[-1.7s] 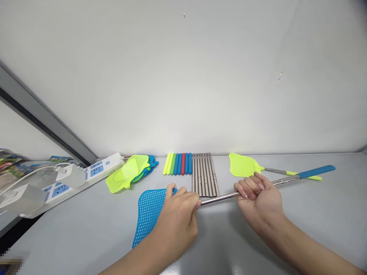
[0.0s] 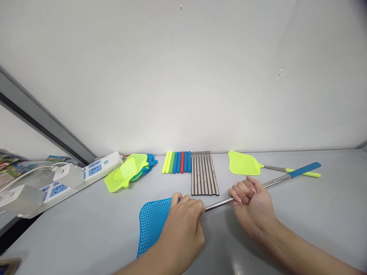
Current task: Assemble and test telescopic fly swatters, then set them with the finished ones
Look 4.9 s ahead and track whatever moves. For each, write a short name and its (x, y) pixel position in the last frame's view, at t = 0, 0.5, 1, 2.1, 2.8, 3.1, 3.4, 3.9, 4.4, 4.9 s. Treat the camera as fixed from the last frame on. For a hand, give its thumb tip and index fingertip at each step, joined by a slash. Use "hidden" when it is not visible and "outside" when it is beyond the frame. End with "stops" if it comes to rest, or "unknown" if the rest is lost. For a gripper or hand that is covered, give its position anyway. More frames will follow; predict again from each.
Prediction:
blue telescopic fly swatter: (222, 202) (221, 203) (221, 206) (225, 210) (224, 200) (223, 200) (222, 204) (222, 205) (220, 209) (222, 216)
left hand: (192, 218)/(201, 227) (192, 220)/(200, 226) (193, 222)/(202, 230) (204, 221)/(210, 231) (202, 205)/(202, 219) (199, 200)/(197, 214) (201, 203)/(193, 216) (196, 208)/(188, 216) (192, 207)/(184, 220) (189, 218)/(194, 226)
right hand: (246, 177)/(256, 194) (244, 180)/(254, 196) (241, 184)/(251, 199) (235, 187)/(245, 203) (231, 184)/(232, 197) (219, 188)/(212, 199) (215, 194)/(217, 214) (213, 196)/(217, 217) (212, 198)/(224, 228) (212, 207)/(226, 238)

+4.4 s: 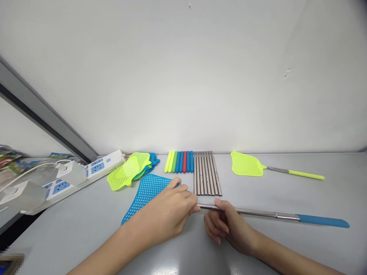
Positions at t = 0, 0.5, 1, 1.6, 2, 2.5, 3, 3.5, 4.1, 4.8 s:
blue telescopic fly swatter: (225, 209) (227, 216) (228, 215) (227, 218) (218, 211) (219, 210) (220, 209) (220, 209) (220, 209) (227, 212)
left hand: (196, 207)/(188, 219) (193, 218)/(198, 226) (197, 215)/(202, 224) (205, 217)/(193, 226) (189, 212)/(179, 219) (194, 214)/(186, 223) (198, 211)/(192, 222) (196, 210)/(192, 221) (198, 209)/(195, 221) (201, 215)/(199, 226)
right hand: (216, 198)/(228, 229) (217, 207)/(231, 238) (213, 205)/(234, 244) (212, 205)/(223, 238) (216, 202)/(229, 230) (219, 198)/(229, 230) (221, 200)/(232, 233) (219, 198)/(232, 236) (222, 194)/(232, 238) (222, 197)/(232, 243)

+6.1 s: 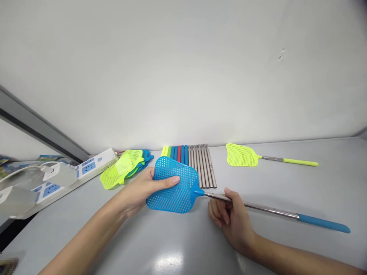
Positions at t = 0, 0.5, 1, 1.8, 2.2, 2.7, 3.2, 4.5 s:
blue telescopic fly swatter: (235, 201) (240, 204) (242, 201) (249, 201) (248, 201) (248, 200) (250, 200) (241, 193)
left hand: (181, 178)/(185, 175) (187, 182)/(187, 180) (188, 182)/(191, 177) (192, 184)/(196, 183) (192, 184)/(196, 184) (192, 184)/(197, 182) (194, 185)/(199, 186) (206, 212)/(215, 202)
right hand: (226, 188)/(233, 220) (226, 192)/(233, 224) (227, 189)/(233, 221) (225, 186)/(225, 211) (225, 186)/(222, 205) (225, 185)/(214, 196) (223, 185)/(221, 196) (212, 187)/(216, 192)

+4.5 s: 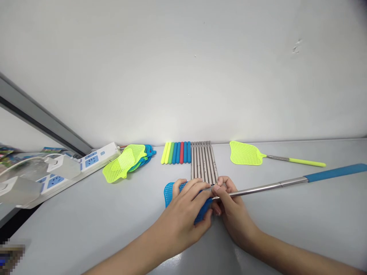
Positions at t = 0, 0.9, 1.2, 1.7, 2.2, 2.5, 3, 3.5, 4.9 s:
blue telescopic fly swatter: (245, 192) (239, 195) (234, 192) (231, 189) (230, 188) (230, 187) (230, 186) (225, 198) (224, 209)
left hand: (208, 209)/(218, 200) (197, 203)/(212, 198) (202, 198)/(205, 200) (199, 194)/(203, 196) (199, 194)/(202, 199) (200, 195)/(204, 198) (200, 194)/(203, 197) (193, 185)/(195, 191) (206, 189)/(201, 183)
right hand: (215, 184)/(219, 189) (219, 183)/(218, 189) (224, 182)/(220, 188) (222, 179)/(216, 190) (219, 180)/(215, 188) (218, 178)/(215, 187) (217, 178)/(213, 187) (214, 189)/(208, 197) (213, 202)/(206, 216)

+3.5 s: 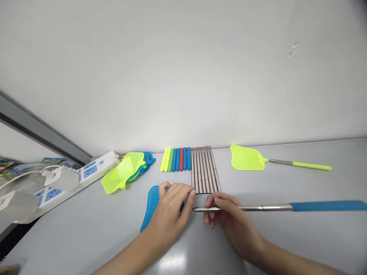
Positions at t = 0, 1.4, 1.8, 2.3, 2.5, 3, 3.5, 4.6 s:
blue telescopic fly swatter: (227, 209) (226, 222) (225, 222) (225, 222) (225, 222) (223, 221) (220, 222) (220, 223)
left hand: (193, 196)/(196, 201) (207, 199)/(202, 192) (220, 198)/(226, 180) (221, 195)/(226, 184) (220, 196)/(226, 184) (212, 194)/(223, 183) (211, 193)/(223, 185) (222, 194)/(226, 184)
right hand: (215, 200)/(209, 209) (215, 214)/(208, 230) (215, 214)/(209, 228) (215, 212)/(208, 228) (215, 212)/(209, 226) (213, 210)/(206, 224) stops

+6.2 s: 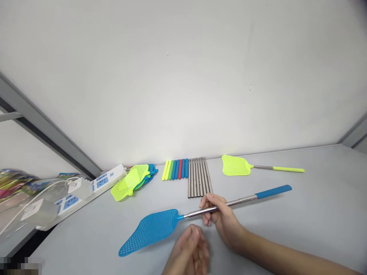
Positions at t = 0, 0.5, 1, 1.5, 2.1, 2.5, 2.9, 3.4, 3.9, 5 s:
blue telescopic fly swatter: (210, 209) (212, 197) (197, 181) (199, 181) (200, 189) (199, 195) (191, 198) (176, 208) (177, 221) (194, 193)
left hand: (197, 223)/(204, 238) (188, 190)/(192, 212) (178, 179)/(181, 195) (181, 182)/(187, 201) (185, 188)/(188, 208) (185, 190)/(196, 195) (187, 189)/(200, 196) (194, 191)/(194, 213) (200, 201)/(198, 224) (181, 186)/(188, 202)
right hand: (209, 195)/(203, 209) (211, 187)/(206, 196) (232, 162)/(231, 170) (234, 158)/(234, 163) (245, 161)/(250, 157) (250, 165)/(254, 161) (245, 167)/(254, 169) (237, 179)/(248, 183) (234, 183)/(245, 191) (245, 170)/(254, 172)

